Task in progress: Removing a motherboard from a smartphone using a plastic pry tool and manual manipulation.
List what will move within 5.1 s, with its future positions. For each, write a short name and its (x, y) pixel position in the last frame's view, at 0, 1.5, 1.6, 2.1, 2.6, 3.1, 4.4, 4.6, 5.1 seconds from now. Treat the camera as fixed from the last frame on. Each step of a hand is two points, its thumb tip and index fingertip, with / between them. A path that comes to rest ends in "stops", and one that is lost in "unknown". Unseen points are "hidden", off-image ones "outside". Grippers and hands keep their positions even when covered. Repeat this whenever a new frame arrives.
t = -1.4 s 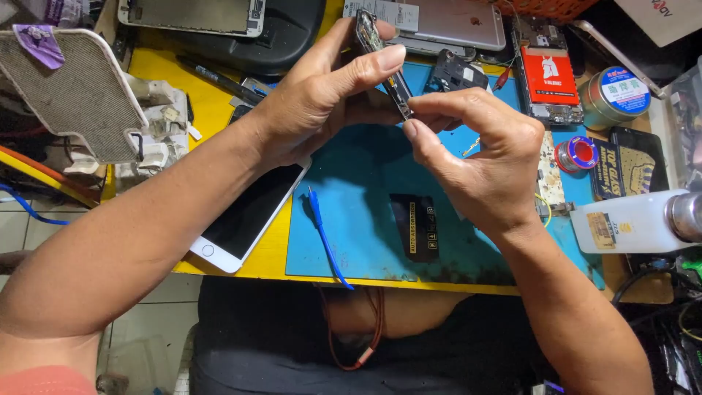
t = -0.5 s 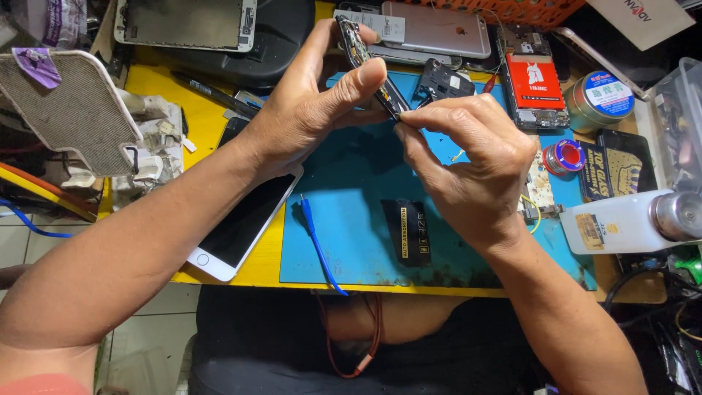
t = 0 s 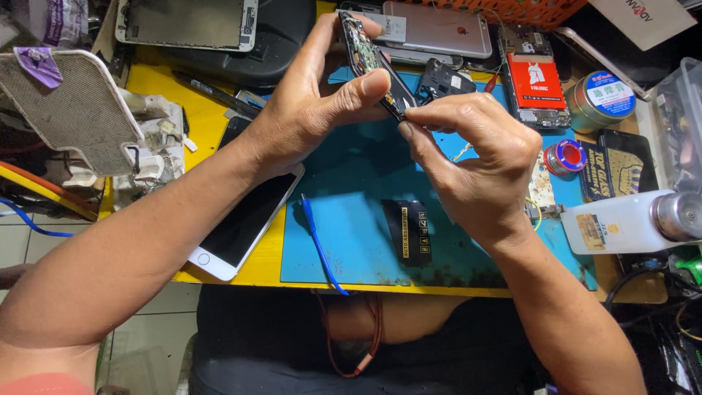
opened black smartphone: (380, 77) (394, 91) (394, 92) (390, 85) (393, 91) (377, 76) (384, 87) (381, 82) (388, 95)
green phone motherboard: (365, 49) (376, 67) (376, 68) (372, 62) (377, 68) (362, 53) (374, 65) (368, 59) (385, 76)
left hand: (381, 86)/(378, 34) (391, 114)/(385, 47) (391, 114)/(385, 47) (391, 102)/(381, 44) (396, 114)/(386, 49) (388, 91)/(375, 39) (393, 110)/(385, 44) (386, 100)/(379, 41) (398, 121)/(399, 52)
right hand: (403, 118)/(411, 115) (403, 126)/(416, 133) (403, 127)/(414, 133) (400, 121)/(410, 126) (401, 130)/(413, 135) (400, 116)/(406, 109) (394, 130)/(412, 133) (394, 126)/(408, 128) (397, 147)/(406, 144)

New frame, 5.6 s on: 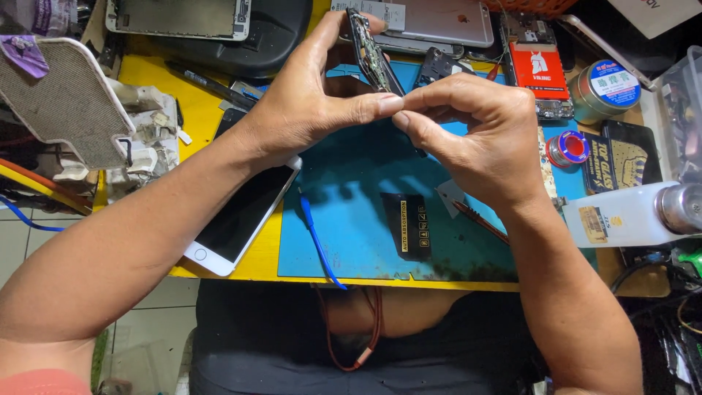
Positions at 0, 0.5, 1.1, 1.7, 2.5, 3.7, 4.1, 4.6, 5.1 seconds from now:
opened black smartphone: (384, 77) (387, 78) (390, 83) (391, 87) (395, 100) stops
green phone motherboard: (371, 53) (361, 41) (367, 52) (371, 55) (379, 56) (385, 60) (383, 57) (386, 60) (387, 61)
thin translucent plastic pry tool: (450, 196) (450, 196) (453, 193) (456, 196) (460, 124) (435, 129) (437, 140) stops
copper-colored small screwdriver: (482, 221) (482, 221) (504, 217) (496, 217) stops
left hand: (394, 105)/(382, 28) (378, 87)/(372, 21) (378, 100)/(378, 20) (379, 105)/(384, 23) (387, 97)/(396, 33) (393, 111)/(402, 38) (391, 104)/(399, 37) (395, 111)/(402, 40) (397, 115)/(404, 42)
right hand: (397, 115)/(398, 105) (457, 212)/(470, 176) (462, 212)/(466, 176) (458, 216)/(461, 182) (442, 131)/(454, 117) (416, 129)/(417, 122) (418, 140)/(416, 137) (418, 134)/(424, 122) (411, 139)/(415, 133)

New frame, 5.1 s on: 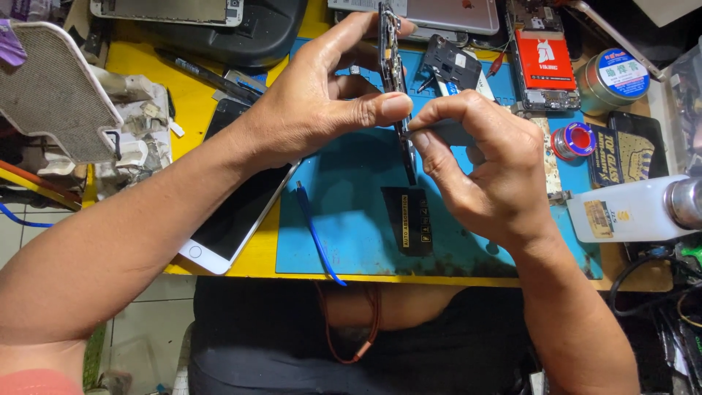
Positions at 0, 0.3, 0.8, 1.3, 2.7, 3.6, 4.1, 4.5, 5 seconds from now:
opened black smartphone: (398, 92) (398, 92) (397, 92) (397, 91) (389, 72) (381, 108) (355, 114) (354, 123) (352, 127)
green phone motherboard: (393, 48) (395, 47) (389, 46) (389, 47) (374, 28) (379, 39) (393, 65) (393, 77) (391, 84)
thin translucent plastic pry tool: (448, 133) (447, 136) (445, 135) (442, 150) (433, 136) (489, 119) (493, 92) (495, 93) (480, 99)
left hand: (403, 106)/(410, 28) (404, 111)/(412, 28) (404, 100)/(402, 33) (408, 102)/(403, 42) (400, 86)/(383, 33) (364, 38)/(408, 14) (363, 22)/(423, 97) (371, 34)/(418, 108) (376, 44)/(416, 118)
right hand: (417, 132)/(420, 125) (414, 134)/(419, 128) (414, 136)/(424, 122) (404, 138)/(418, 143) (402, 117)/(412, 118) (430, 103)/(432, 99) (437, 78)/(438, 51) (431, 76)/(434, 61) (425, 84)/(426, 65)

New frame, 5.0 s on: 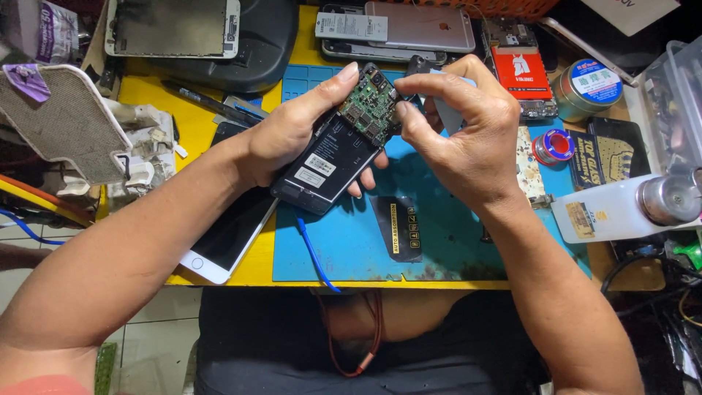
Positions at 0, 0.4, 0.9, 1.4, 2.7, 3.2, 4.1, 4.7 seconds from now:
opened black smartphone: (337, 143) (335, 142) (333, 138) (339, 138) (358, 92) stops
green phone motherboard: (371, 103) (375, 107) (377, 107) (378, 106) (363, 43) (370, 47) stops
thin translucent plastic pry tool: (452, 112) (454, 111) (452, 114) (453, 107) (429, 137) (422, 132) (417, 134) (414, 138)
left hand: (353, 69)/(397, 132) (351, 68)/(393, 128) (351, 66)/(397, 116) (352, 81)/(391, 111) (379, 111)/(340, 37) (370, 106)/(353, 41) (376, 97)/(343, 41) (372, 99)/(350, 38)
right hand: (402, 101)/(401, 85) (409, 105)/(406, 92) (404, 111)/(411, 98) (407, 100)/(416, 84) (367, 130)/(386, 131) (371, 130)/(383, 119) (383, 116)/(378, 112) (385, 120)/(382, 121)

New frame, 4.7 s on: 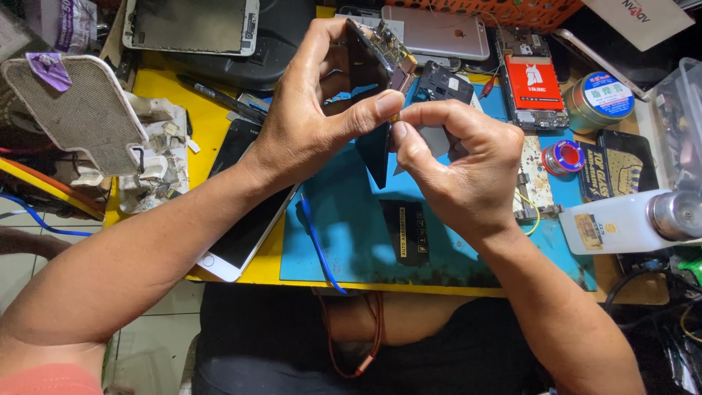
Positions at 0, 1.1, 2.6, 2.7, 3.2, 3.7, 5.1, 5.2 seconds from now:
opened black smartphone: (377, 97) (387, 107) (376, 106) (377, 107) (380, 107) (383, 109) (385, 105) (385, 103)
green phone motherboard: (394, 49) (412, 100) (404, 82) (404, 82) (407, 79) (410, 82) (411, 111) (411, 109)
thin translucent plastic pry tool: (430, 143) (449, 156) (437, 176) (436, 177) (443, 171) (438, 172) (491, 145) (492, 145)
left hand: (392, 103)/(372, 42) (400, 173)/(399, 49) (387, 111)/(386, 45) (385, 108)/(386, 45) (385, 107)/(389, 47) (391, 113)/(397, 52) (391, 177)/(405, 65) (390, 175)/(402, 65)
right hand: (402, 124)/(398, 125) (432, 128)/(424, 125) (410, 168)/(399, 122) (409, 172)/(396, 122) (407, 165)/(392, 118) (402, 164)/(393, 124) (439, 125)/(438, 137) (439, 127)/(439, 141)

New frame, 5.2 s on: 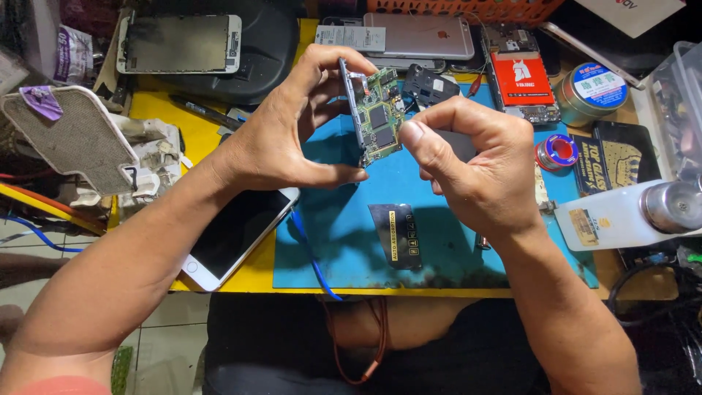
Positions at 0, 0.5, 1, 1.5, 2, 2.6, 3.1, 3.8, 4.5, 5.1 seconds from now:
opened black smartphone: (353, 110) (347, 113) (340, 106) (346, 105) (376, 114) (357, 132) (341, 114) (336, 93) (337, 104) (342, 112)
green phone motherboard: (381, 114) (373, 117) (367, 106) (371, 108) (385, 121) (374, 145) (371, 123) (362, 100) (366, 108) (369, 111)
thin translucent plastic pry tool: (455, 145) (447, 148) (476, 107) (386, 182) stops
copper-colored small screwdriver: (482, 240) (482, 240) (482, 240) (482, 240) (482, 240) (482, 240) (482, 240) (482, 240) (482, 240) (466, 261)
left hand: (366, 180)/(366, 72) (368, 180)/(367, 65) (362, 166)/(351, 54) (353, 162)/(362, 26) (352, 169)/(388, 86) (362, 200)/(386, 92) (368, 178)/(367, 82) (364, 155)/(347, 58) (354, 168)/(348, 65) (362, 172)/(354, 67)
right hand: (407, 130)/(412, 143) (397, 140)/(404, 138) (465, 119)/(441, 69) (401, 120)/(404, 96) (410, 120)/(416, 110) (411, 144)/(395, 114) (408, 121)/(408, 61) (388, 197)/(396, 170) (454, 147)/(462, 121) (436, 256)/(438, 246)

